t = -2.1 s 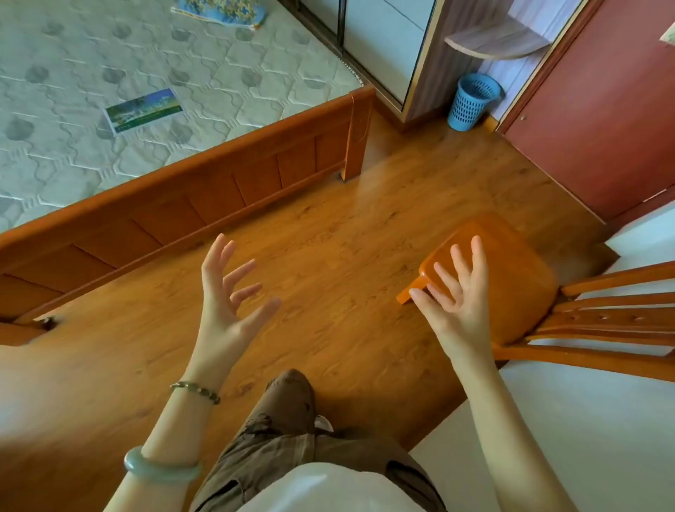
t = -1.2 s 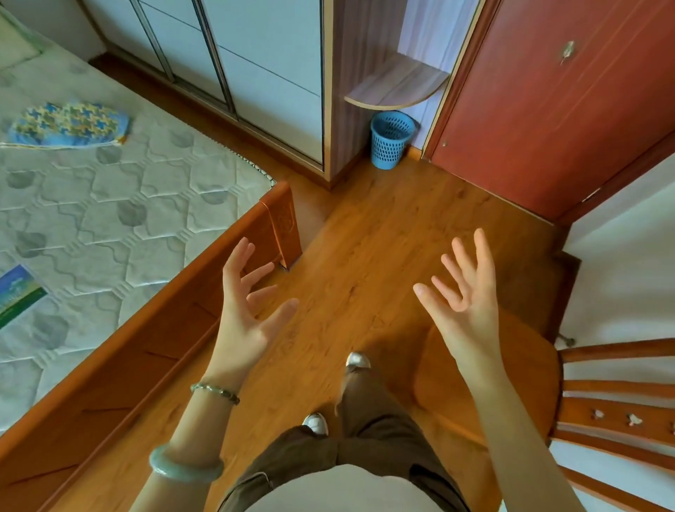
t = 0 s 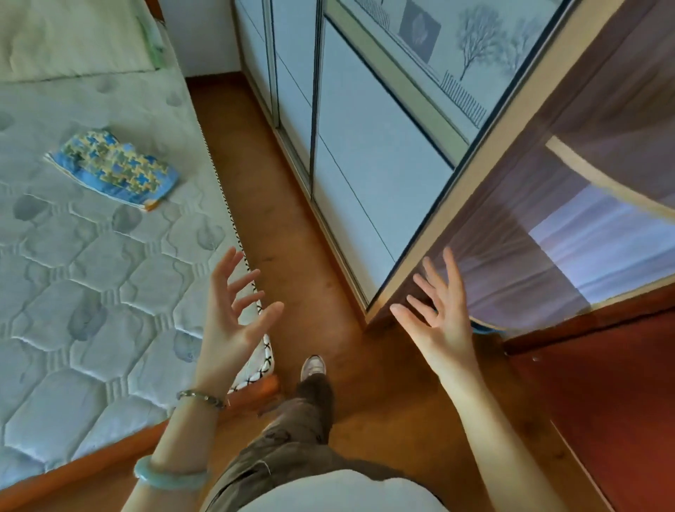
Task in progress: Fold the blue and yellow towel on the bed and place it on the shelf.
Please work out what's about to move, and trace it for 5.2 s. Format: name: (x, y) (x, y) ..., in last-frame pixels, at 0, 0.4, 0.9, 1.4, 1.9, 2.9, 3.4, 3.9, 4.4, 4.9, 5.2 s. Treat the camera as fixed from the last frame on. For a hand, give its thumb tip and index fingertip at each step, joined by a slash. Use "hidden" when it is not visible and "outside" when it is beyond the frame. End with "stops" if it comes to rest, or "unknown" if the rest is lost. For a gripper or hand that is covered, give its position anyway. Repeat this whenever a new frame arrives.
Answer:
blue and yellow patterned towel: (112, 168) (112, 168) (112, 168) (112, 168) (112, 168) (112, 168) (112, 168) (112, 168) (117, 166) (90, 127) (24, 58)
left hand: (285, 303)/(242, 246) (247, 147)/(201, 116) (213, 60)/(167, 42) outside outside outside (68, 63)/(41, 74) (103, 170)/(98, 186) (129, 194)/(124, 203) (118, 174)/(120, 176) (37, 115)/(36, 122)
right hand: (388, 308)/(441, 245) (317, 115)/(345, 68) (276, 30)/outside outside outside outside (39, 39)/(8, 28) (50, 129)/(45, 137) (60, 155)/(56, 163) (29, 99)/(24, 107) outside

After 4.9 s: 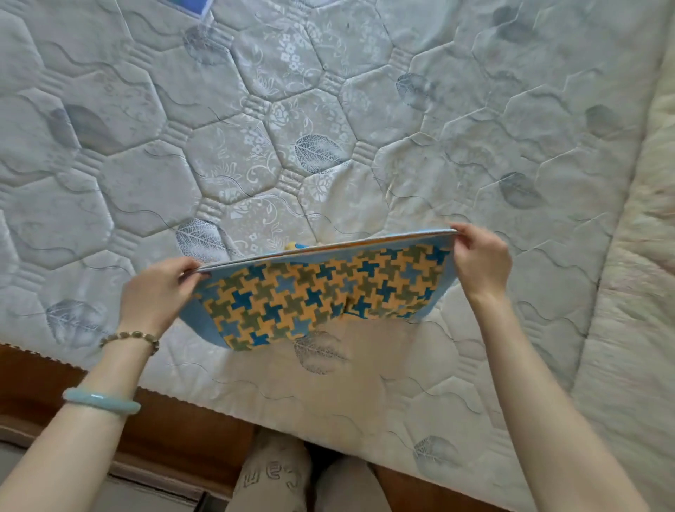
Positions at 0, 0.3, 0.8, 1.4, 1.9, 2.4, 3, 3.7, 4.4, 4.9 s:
blue and yellow patterned towel: (327, 287) (371, 263) outside (365, 282) (355, 294) (357, 273) (351, 273) (354, 272) (357, 275) (407, 280)
left hand: (199, 272)/(200, 271) (152, 199)/(153, 188) outside (221, 347)/(231, 344) (240, 293)/(240, 285) (278, 208)/(277, 200) (342, 273)/(340, 246) (265, 234)/(243, 211) (250, 235)/(240, 239) (368, 259)/(360, 254)
right hand: (463, 236)/(455, 222) (621, 208)/(607, 187) outside (468, 404)/(455, 392) (472, 360)/(464, 352) (475, 273)/(474, 270) (348, 270)/(353, 248) (422, 284)/(443, 265) (317, 289)/(339, 263) (367, 258)/(356, 255)

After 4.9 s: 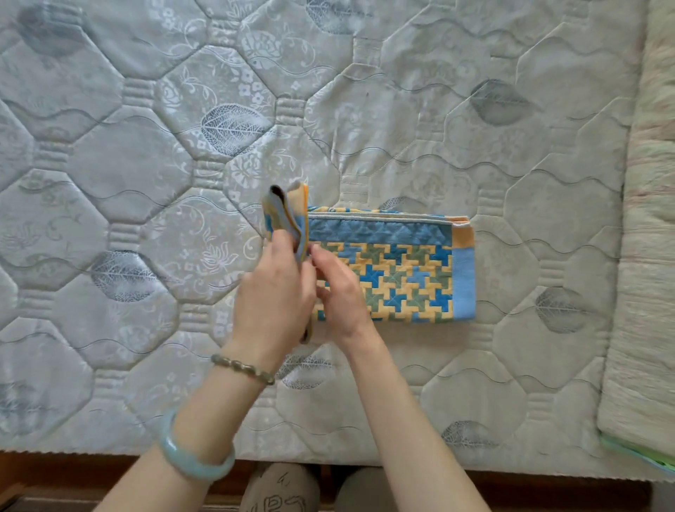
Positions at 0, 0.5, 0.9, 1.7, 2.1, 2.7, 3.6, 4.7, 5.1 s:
blue and yellow patterned towel: (364, 266) (377, 263) (376, 265) (375, 265) (373, 266) (337, 256) (325, 261) (325, 268) (280, 338)
left hand: (305, 252)/(293, 250) (344, 281)/(321, 236) (328, 248)/(306, 215) (361, 310)/(359, 229) (362, 310)/(360, 222) (333, 256)/(331, 225) (330, 284)/(312, 221) (299, 267)/(293, 261) (217, 327)/(213, 323)
right hand: (306, 250)/(292, 250) (361, 267)/(365, 257) (330, 255)/(343, 226) (438, 266)/(458, 255) (448, 271)/(454, 270) (329, 271)/(341, 266) (338, 241)/(350, 212) (355, 272)/(356, 266) (325, 327)/(335, 311)

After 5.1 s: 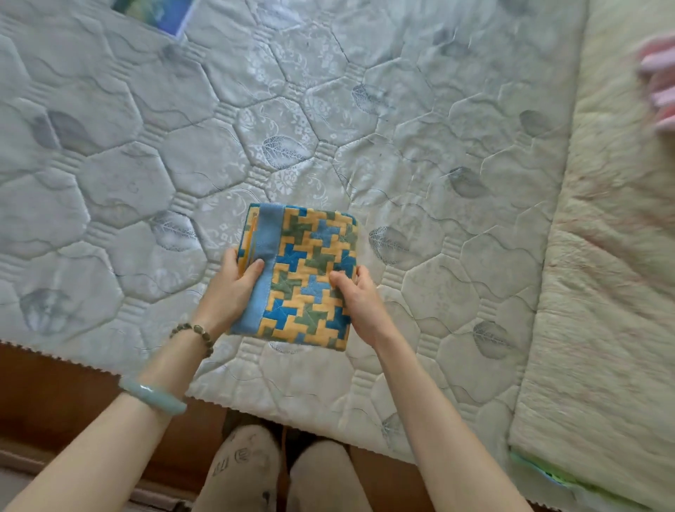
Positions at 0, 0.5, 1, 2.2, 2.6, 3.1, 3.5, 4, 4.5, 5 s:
blue and yellow patterned towel: (295, 277) outside hidden hidden hidden hidden hidden hidden hidden hidden
left hand: (260, 256)/(255, 257) outside unknown
right hand: (328, 273)/(334, 272) outside/(17, 270) unknown

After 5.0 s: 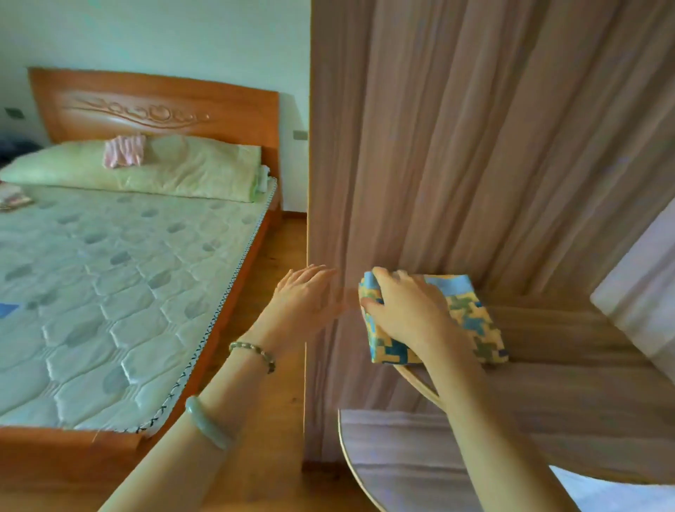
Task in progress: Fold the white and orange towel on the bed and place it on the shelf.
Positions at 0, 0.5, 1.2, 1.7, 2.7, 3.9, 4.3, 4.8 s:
blue and yellow patterned towel: (448, 317) (299, 317) hidden hidden hidden hidden hidden hidden
left hand: (350, 299)/(339, 264) outside outside outside outside outside outside outside
right hand: (364, 295)/(377, 275) (17, 312)/(1, 215) outside outside outside outside outside outside

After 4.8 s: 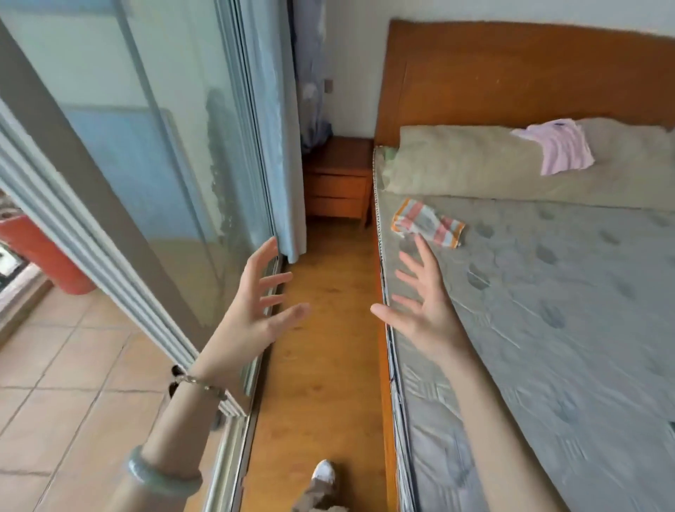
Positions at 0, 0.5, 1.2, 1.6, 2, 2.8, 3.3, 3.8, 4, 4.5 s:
white and orange striped towel: (427, 223) (427, 223) (427, 223) (427, 223) (427, 223) (425, 222) (464, 180) (510, 155) (483, 189) (429, 240)
left hand: (315, 302)/(278, 234) (370, 172)/(357, 135) (405, 119)/(410, 93) (426, 129)/(432, 109) (427, 160)/(432, 150) (412, 204)/(414, 206) (454, 160)/(447, 160) (493, 139)/(492, 139) (451, 174)/(454, 172) (401, 205)/(401, 208)
right hand: (372, 305)/(416, 233) (404, 192)/(446, 145) (429, 131)/(464, 111) (450, 139)/(476, 124) (463, 172)/(473, 162) (464, 226)/(463, 226) (507, 201)/(508, 201) (546, 184)/(549, 181) (494, 213)/(497, 209) (409, 258)/(408, 259)

